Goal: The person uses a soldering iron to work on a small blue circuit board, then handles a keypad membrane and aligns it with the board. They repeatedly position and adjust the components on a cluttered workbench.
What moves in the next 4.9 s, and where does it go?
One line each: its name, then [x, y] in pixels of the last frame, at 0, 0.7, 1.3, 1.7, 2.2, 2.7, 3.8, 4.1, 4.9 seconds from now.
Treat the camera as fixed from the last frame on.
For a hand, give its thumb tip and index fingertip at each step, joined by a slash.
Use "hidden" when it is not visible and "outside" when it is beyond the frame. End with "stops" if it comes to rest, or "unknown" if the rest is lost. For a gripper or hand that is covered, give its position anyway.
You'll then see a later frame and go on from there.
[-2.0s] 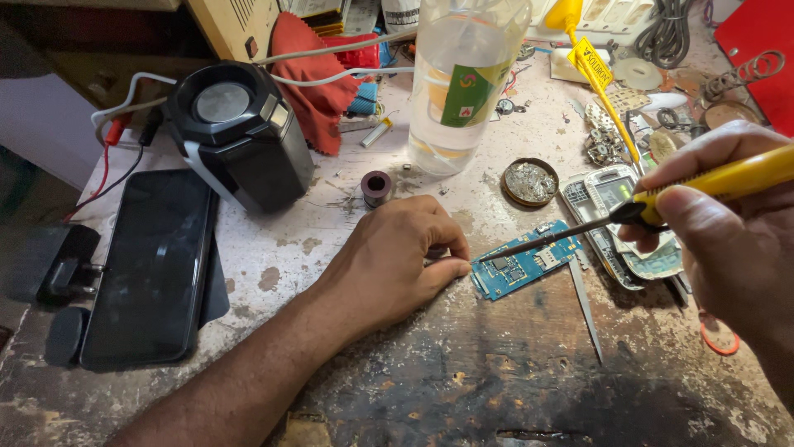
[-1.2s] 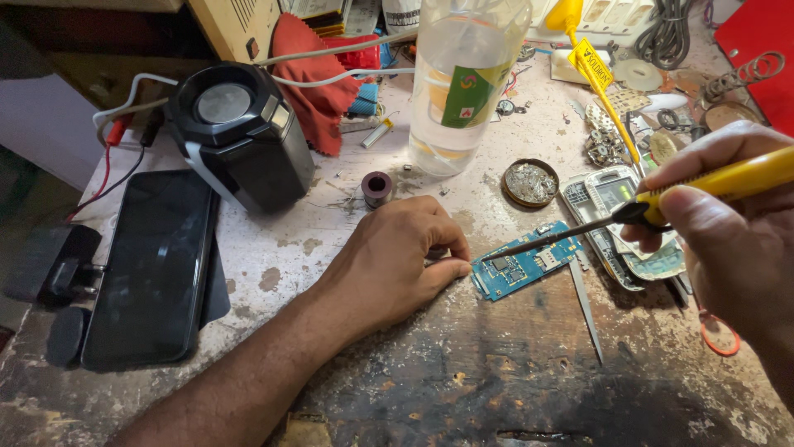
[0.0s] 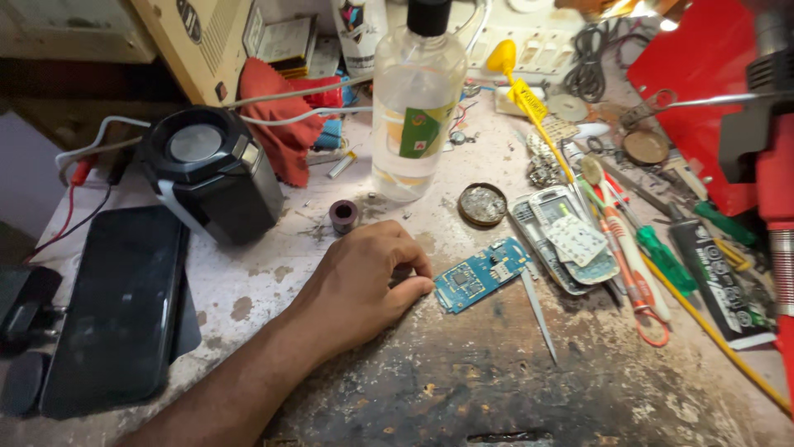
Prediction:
yellow soldering iron: [759, 97] [755, 69] [693, 102] stops
blue phone circuit board with screen: [480, 276] [480, 276] [479, 270] [491, 272] [486, 280] [485, 269] [439, 251] [432, 261] [438, 234]
white keypad membrane: [574, 240] [574, 240] [574, 240] [574, 240] [574, 240] hidden [571, 221] [540, 246] [493, 276]
left hand: [429, 288]/[420, 279] [424, 283]/[413, 274] [436, 266]/[435, 261] [444, 260]/[453, 251] [448, 263]/[441, 271] [461, 287]/[452, 276] [432, 245]/[423, 217] [431, 282]/[412, 214] [476, 290]/[481, 291]
right hand: [770, 118]/[763, 125] [703, 86]/[714, 86] [482, 300]/[463, 236] [476, 304]/[485, 242] [474, 306]/[483, 254] [489, 299]/[490, 241] [588, 236]/[586, 216] [559, 245]/[560, 237] [485, 314]/[497, 275]

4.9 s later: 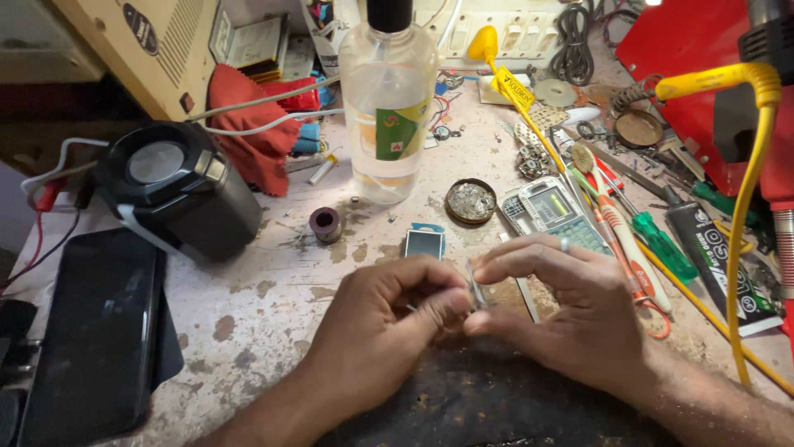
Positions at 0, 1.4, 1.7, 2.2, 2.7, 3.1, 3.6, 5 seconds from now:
white keypad membrane: [475, 288] [449, 292] [447, 285] [461, 281] [467, 337] [472, 336] [481, 334] [480, 314]
flat metal tweezers: [525, 292] [525, 292] [525, 292] [525, 292] [525, 292] [525, 292] [496, 268] [499, 249]
small thin scraping blade: hidden hidden hidden hidden [495, 279] hidden hidden [506, 329]
left hand: [462, 299]/[468, 298] [430, 277]/[439, 267] [422, 279]/[439, 259] [437, 282]/[442, 265] [461, 329]/[464, 303] [444, 328]/[458, 315] [449, 353]/[464, 343] [466, 362]/[477, 328]
right hand: [473, 323]/[484, 282] [530, 278]/[518, 244] [523, 287]/[510, 244] [532, 251]/[540, 239] [520, 292]/[524, 277] [531, 284]/[519, 271] [541, 312]/[537, 293] [522, 336]/[513, 319]

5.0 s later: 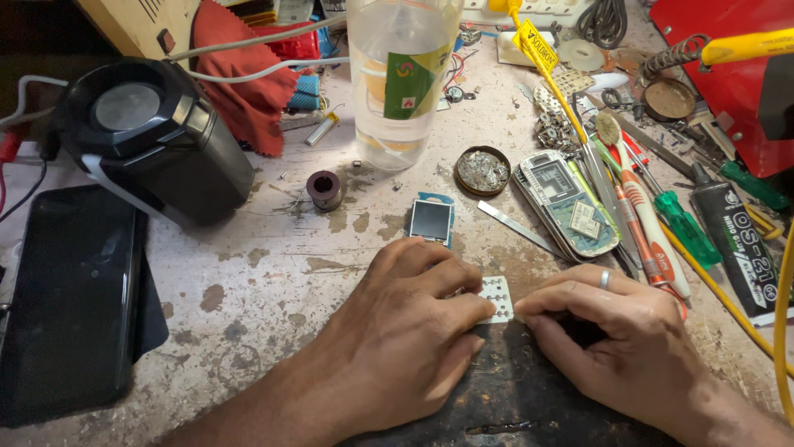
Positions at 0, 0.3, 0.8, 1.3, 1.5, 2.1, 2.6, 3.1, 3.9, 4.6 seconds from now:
white keypad membrane: [495, 299] [493, 299] [494, 300] [498, 299] [497, 299] [500, 301] [503, 299] [526, 282] [516, 301] [527, 303]
small thin scraping blade: [516, 313] [512, 312] [510, 314] [513, 299] [514, 280] [516, 279] [528, 301] stops
left hand: [474, 349]/[489, 313] [463, 340]/[485, 314] [469, 346]/[487, 318] [468, 350]/[482, 322] [475, 357]/[476, 328] [475, 357]/[481, 326] [476, 334]/[500, 308] [489, 300]/[490, 232] [478, 296]/[476, 245] [486, 289]/[478, 228]
right hand: [534, 321]/[526, 303] [533, 326]/[525, 308] [529, 326]/[521, 310] [534, 310]/[528, 293] [532, 297]/[530, 278] [534, 289]/[530, 271] [540, 313]/[539, 277] [562, 283]/[562, 263] [551, 295]/[541, 268] [590, 275]/[548, 280]

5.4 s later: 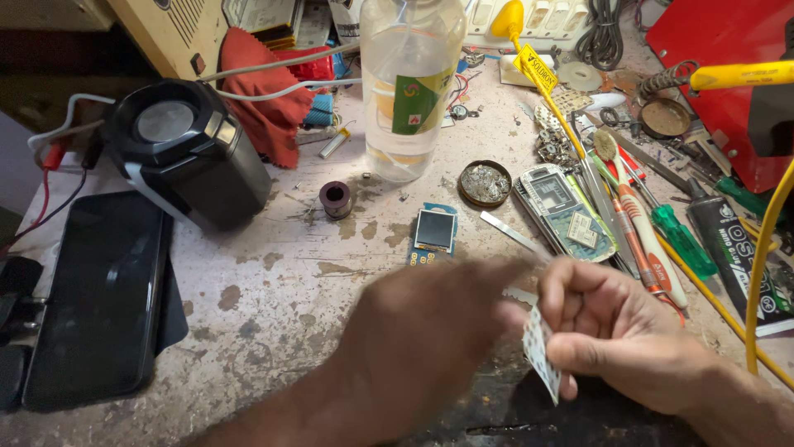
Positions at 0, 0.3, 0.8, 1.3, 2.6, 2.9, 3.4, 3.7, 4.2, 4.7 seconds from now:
blue phone circuit board with screen: [433, 238] [433, 238] [452, 251] [440, 222] [436, 232] [446, 234] [447, 238] [444, 240] [442, 243] [444, 251]
white keypad membrane: [541, 354] [534, 306] [528, 296] [488, 310] [465, 340] stops
small thin scraping blade: [520, 296] [520, 296] hidden hidden [470, 245] [468, 239] [461, 262] [457, 275] [450, 296] [464, 255]
left hand: [519, 320]/[530, 259] [472, 283]/[400, 228] [462, 279]/[439, 237] [424, 230]/[442, 202] [427, 250]/[456, 217] [436, 257]/[466, 232] [436, 263]/[466, 234] [433, 263]/[469, 233] [434, 264]/[468, 227] [439, 274]/[475, 237]
right hand: [560, 344]/[542, 309] [563, 294]/[550, 290] [553, 286]/[539, 277] [506, 300]/[492, 272] [493, 248]/[491, 216] [489, 249]/[489, 233] [483, 262]/[482, 246] [484, 286]/[478, 268] [478, 299]/[477, 287] [492, 265]/[490, 253]

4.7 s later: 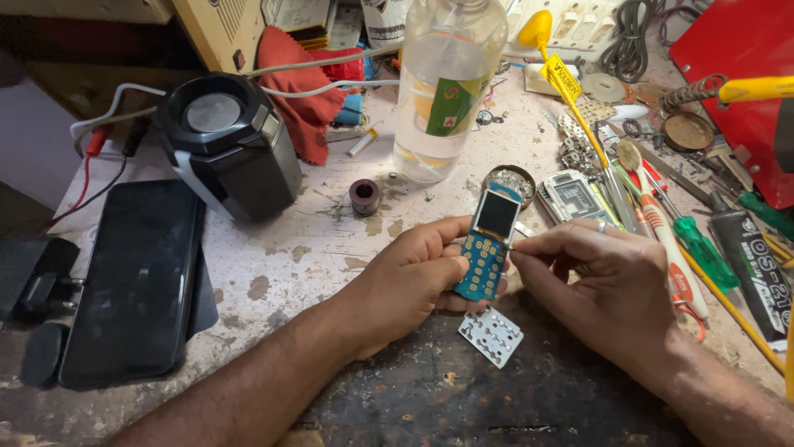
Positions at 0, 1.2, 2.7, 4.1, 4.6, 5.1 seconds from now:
small thin scraping blade: [506, 247] [493, 257] [479, 295] hidden hidden hidden
left hand: [470, 268]/[505, 235] [470, 266]/[507, 240] [470, 264]/[505, 228] [474, 300]/[506, 231] [478, 299]/[492, 209] [479, 301]/[505, 222]
right hand: [522, 263]/[521, 250] [511, 276]/[506, 259] [500, 310]/[492, 291] [500, 299]/[496, 281] [498, 297]/[493, 281] [508, 274]/[504, 256]

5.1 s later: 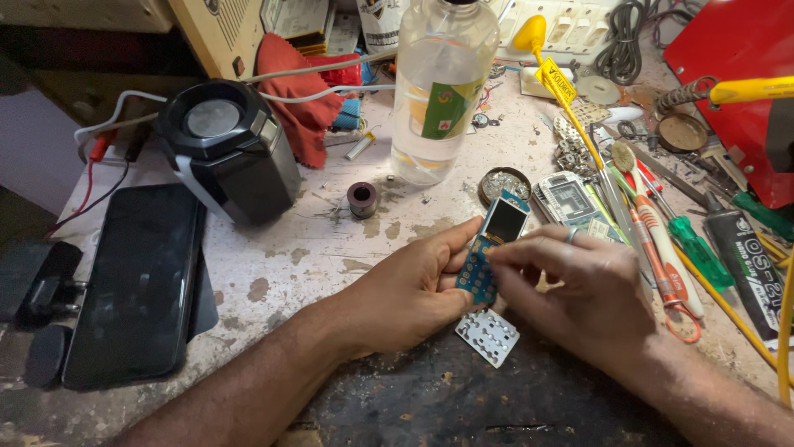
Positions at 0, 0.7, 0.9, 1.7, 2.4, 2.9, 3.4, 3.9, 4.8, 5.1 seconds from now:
small thin scraping blade: hidden hidden hidden hidden hidden hidden hidden hidden [489, 257] [502, 244]
left hand: [471, 301]/[497, 223] [479, 298]/[516, 262] [479, 303]/[513, 270] [472, 303]/[519, 262] [480, 300]/[518, 262] [479, 302]/[519, 263] [479, 300]/[518, 259] [477, 300]/[512, 250] stops
right hand: [499, 274]/[495, 257] [498, 269]/[495, 251] [499, 267]/[497, 251] [504, 268]/[500, 249] [500, 270]/[498, 253] [500, 276]/[496, 257] [497, 272]/[494, 254] [508, 274]/[506, 259] [508, 269]/[507, 254] [513, 267]/[511, 249]

